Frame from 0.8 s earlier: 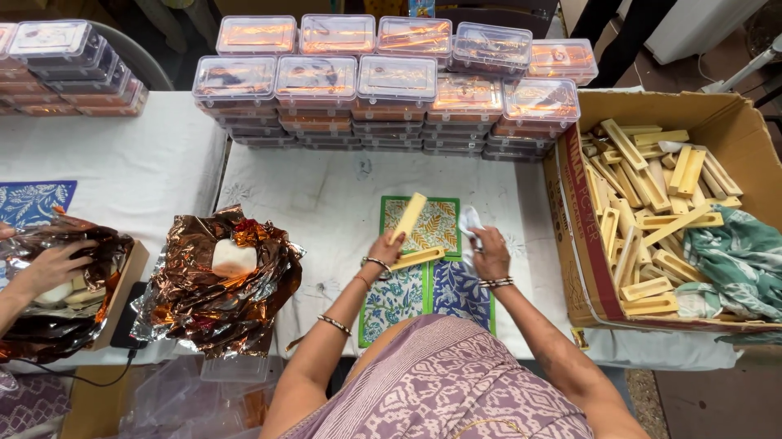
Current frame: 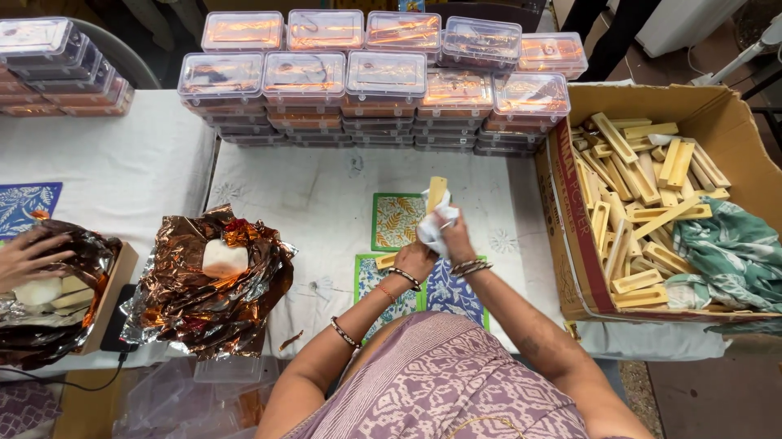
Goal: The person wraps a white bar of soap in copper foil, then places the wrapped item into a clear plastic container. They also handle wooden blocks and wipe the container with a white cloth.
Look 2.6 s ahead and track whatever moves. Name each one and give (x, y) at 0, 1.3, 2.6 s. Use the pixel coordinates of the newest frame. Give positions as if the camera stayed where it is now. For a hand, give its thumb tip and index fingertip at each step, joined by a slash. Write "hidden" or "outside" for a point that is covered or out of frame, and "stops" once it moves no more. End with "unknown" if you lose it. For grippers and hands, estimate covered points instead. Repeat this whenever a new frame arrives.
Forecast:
pale wooden block: (434, 207) (410, 241) (430, 217)
pale wooden block: (387, 261) (418, 247) (441, 216)
white cloth: (435, 228) (477, 244) (449, 228)
left hand: (436, 252)/(429, 254) (399, 264)/(391, 248) (429, 264)/(424, 248)
right hand: (454, 207)/(441, 200) (487, 269)/(481, 248) (435, 243)/(434, 237)

